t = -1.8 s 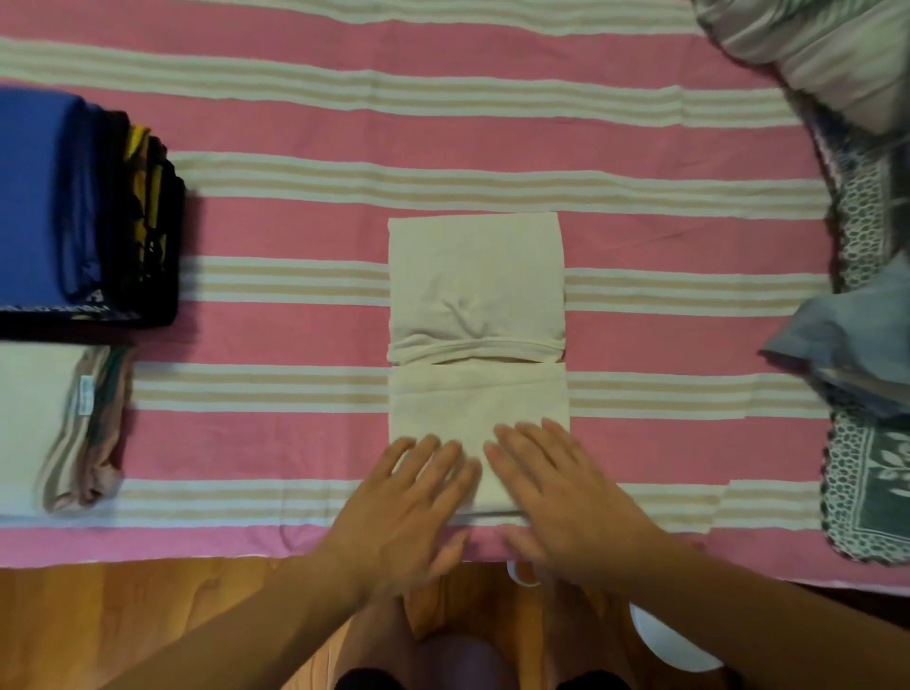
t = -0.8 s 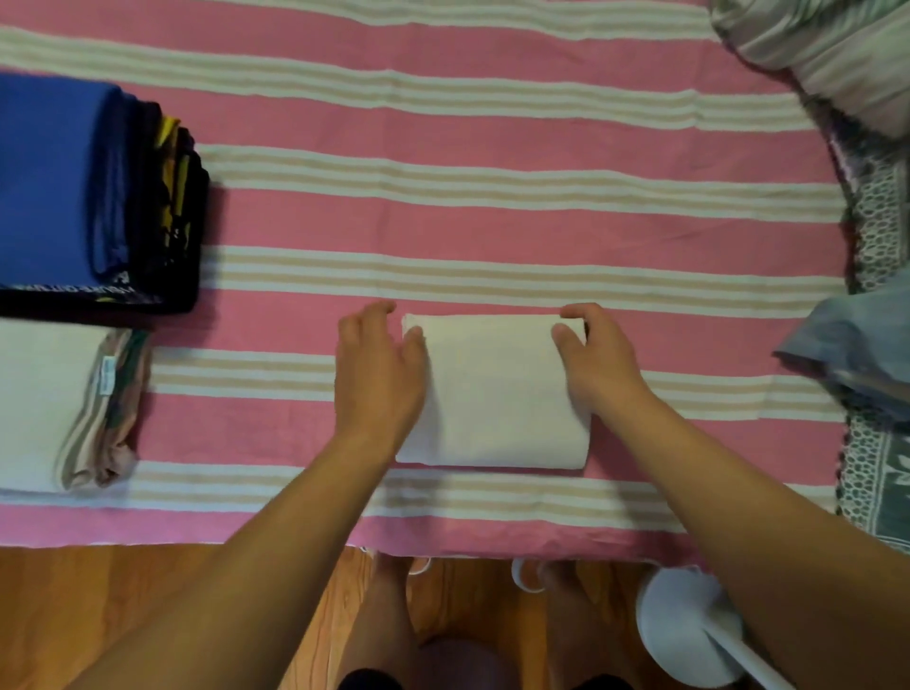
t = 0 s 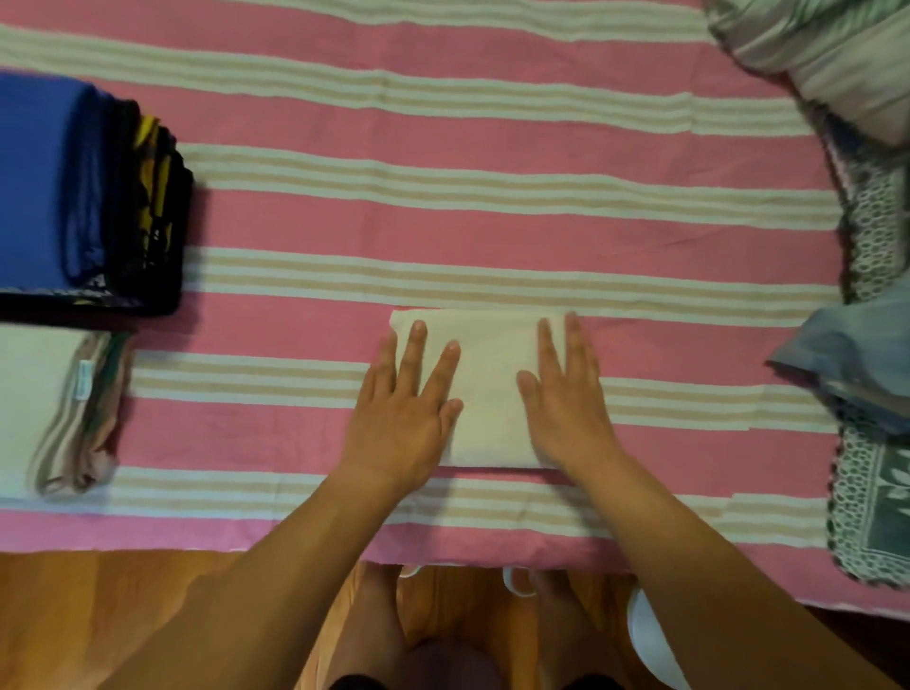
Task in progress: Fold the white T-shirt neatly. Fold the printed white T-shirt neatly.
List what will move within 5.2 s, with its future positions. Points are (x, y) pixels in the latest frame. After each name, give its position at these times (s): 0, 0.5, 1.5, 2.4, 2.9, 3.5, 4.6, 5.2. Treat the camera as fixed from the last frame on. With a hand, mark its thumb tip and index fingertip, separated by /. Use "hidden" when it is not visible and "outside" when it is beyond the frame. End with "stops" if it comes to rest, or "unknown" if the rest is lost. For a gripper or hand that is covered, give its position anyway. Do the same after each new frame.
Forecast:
plain white T-shirt: (486, 388) (374, 438) outside outside stops
printed white T-shirt: hidden hidden hidden outside hidden hidden hidden (460, 529)
left hand: (451, 387)/(435, 333) (287, 440)/(292, 382) (20, 388)/outside outside unknown
right hand: (526, 371)/(552, 320) (409, 420)/(395, 415) (118, 419)/(115, 384) outside outside unknown

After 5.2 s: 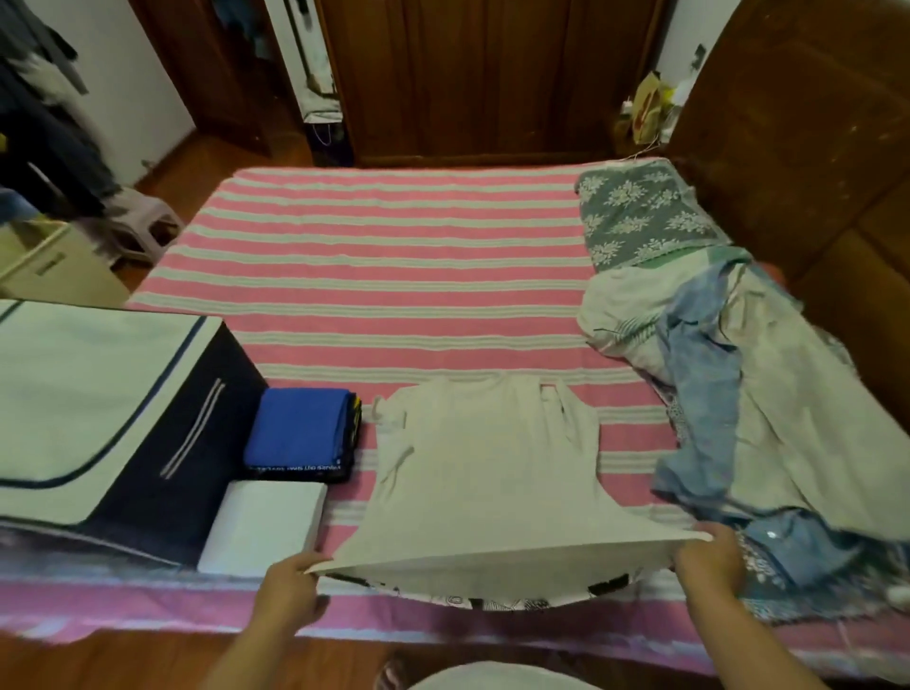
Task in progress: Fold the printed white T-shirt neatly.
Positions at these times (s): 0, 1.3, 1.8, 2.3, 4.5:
printed white T-shirt: (491, 491) (495, 507) (533, 512) (531, 498) (467, 116)
left hand: (309, 593)/(330, 572) (462, 390)/(481, 413) (525, 359)/(522, 360) (520, 329)/(537, 342) (131, 125)/(145, 95)
right hand: (688, 552)/(683, 535) (563, 391)/(555, 402) (525, 356)/(519, 371) (538, 348)/(540, 363) (791, 125)/(795, 75)

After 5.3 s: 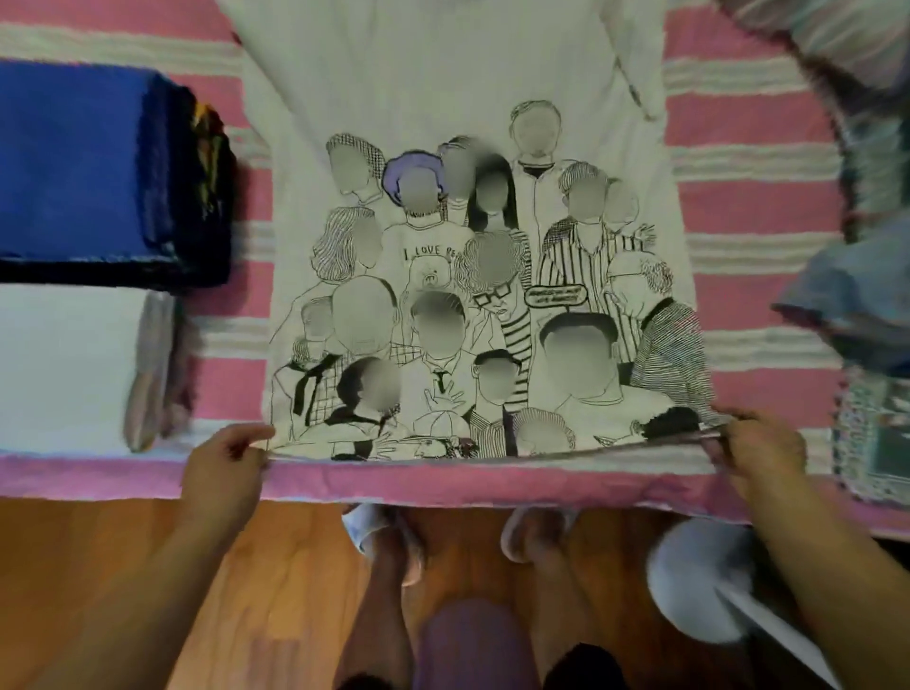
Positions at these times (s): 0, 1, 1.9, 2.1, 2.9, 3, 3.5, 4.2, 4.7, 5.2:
printed white T-shirt: (469, 228) (456, 232) (484, 138) (488, 127) (514, 139) (524, 142) (481, 208) (434, 206) (406, 211) (423, 208)
left hand: (253, 451)/(273, 427) (237, 486)/(252, 469) (483, 188)/(485, 186) (494, 175)/(482, 185) (620, 57)/(606, 17) (648, 6)/outside (552, 95)/(548, 113) outside (358, 3)/outside (396, 356)/(379, 382)
right hand: (711, 433)/(711, 405) (693, 495)/(706, 489) (772, 82)/(761, 99) (760, 69)/(758, 120) (771, 107)/(758, 102) (781, 67)/(776, 55) (712, 285)/(715, 278) (523, 474)/(526, 469) (449, 486)/(441, 447) (517, 433)/(538, 435)

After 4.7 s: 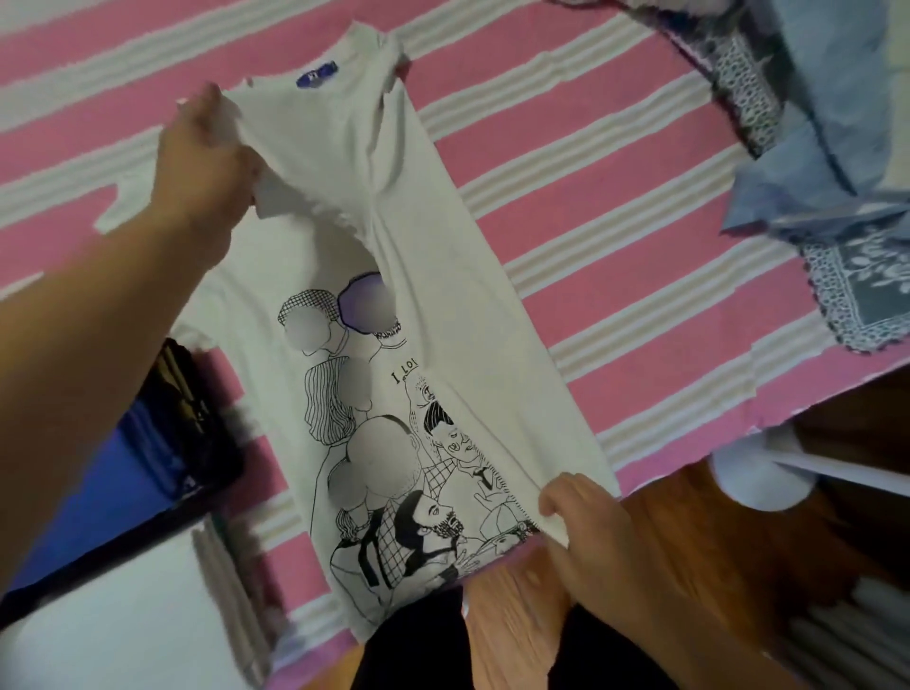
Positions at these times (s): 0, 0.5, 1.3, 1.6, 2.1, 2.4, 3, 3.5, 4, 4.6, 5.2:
printed white T-shirt: (391, 327) (386, 301) (387, 312) (386, 311) (383, 320) (366, 261) (352, 253) (347, 246) (357, 265) (363, 266) (331, 238)
left hand: (246, 165)/(202, 92) (444, 451)/(443, 483) (498, 534)/(490, 554) (511, 532)/(498, 558) (255, 270)/(262, 282) (245, 205)/(249, 226) (239, 219)/(217, 220) (226, 206)/(219, 190) (216, 216)/(221, 203) (215, 224)/(218, 205) (235, 93)/(204, 51)
right hand: (560, 543)/(539, 517) (580, 454)/(596, 444) (598, 474)/(579, 478) (617, 474)/(626, 479) (481, 252)/(469, 235) (404, 161)/(388, 134) (346, 53)/(333, 24) (323, 305)/(302, 262) (323, 299)/(268, 235) (323, 281)/(279, 246) (353, 188)/(343, 178)

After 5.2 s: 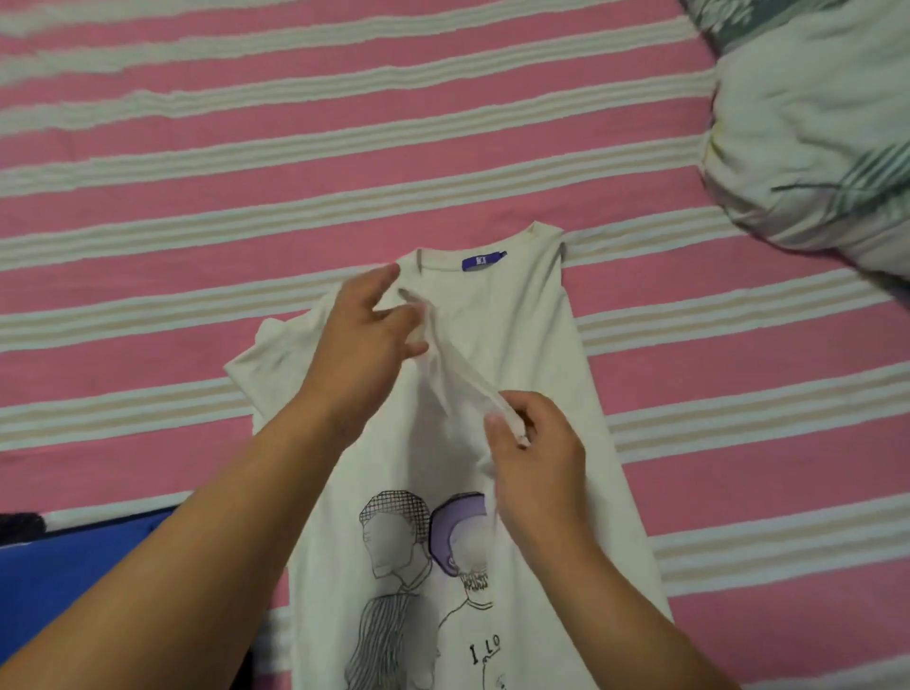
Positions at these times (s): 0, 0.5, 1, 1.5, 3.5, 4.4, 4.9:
printed white T-shirt: (455, 477) (474, 450) (443, 447) (453, 455) outside (546, 532) (552, 468)
left hand: (407, 301)/(392, 253) (540, 302)/(534, 300) (350, 315)/(324, 285) (287, 389)/(277, 409) outside outside (513, 437)/(484, 402)
right hand: (496, 415)/(488, 404) (572, 422)/(588, 413) (506, 374)/(519, 318) (464, 359)/(483, 304) (534, 219)/(518, 257) (642, 339)/(629, 314) (609, 289)/(604, 296)

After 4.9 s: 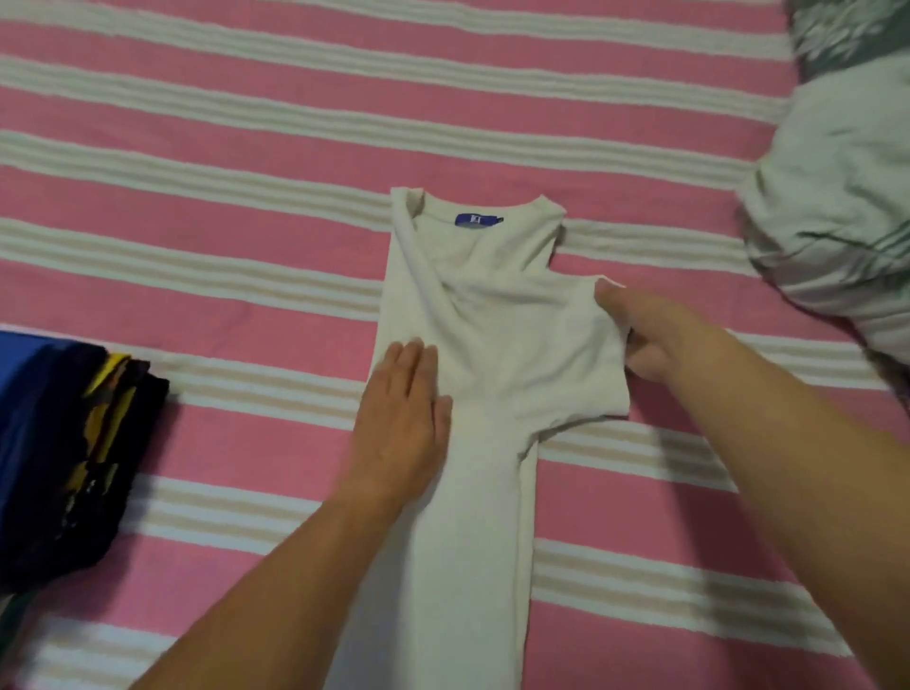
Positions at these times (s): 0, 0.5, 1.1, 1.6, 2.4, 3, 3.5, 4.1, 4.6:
printed white T-shirt: (469, 441) (465, 391) (471, 400) (465, 413) (452, 428) (449, 407) (454, 401) (428, 545) (429, 576)
left hand: (439, 397)/(426, 356) (459, 296)/(458, 280) (520, 308)/(516, 284) (523, 317)/(519, 268) (457, 310)/(461, 292) (405, 289)/(412, 300) (396, 248)/(381, 255) (322, 471)/(360, 430) (349, 484)/(342, 482)
right hand: (590, 284)/(585, 291) (664, 336)/(666, 334) (665, 326)/(642, 343) (627, 376)/(620, 415) (590, 321)/(587, 294) (501, 274)/(504, 251) (538, 234)/(568, 232) (531, 522)/(514, 481) (537, 504)/(533, 503)

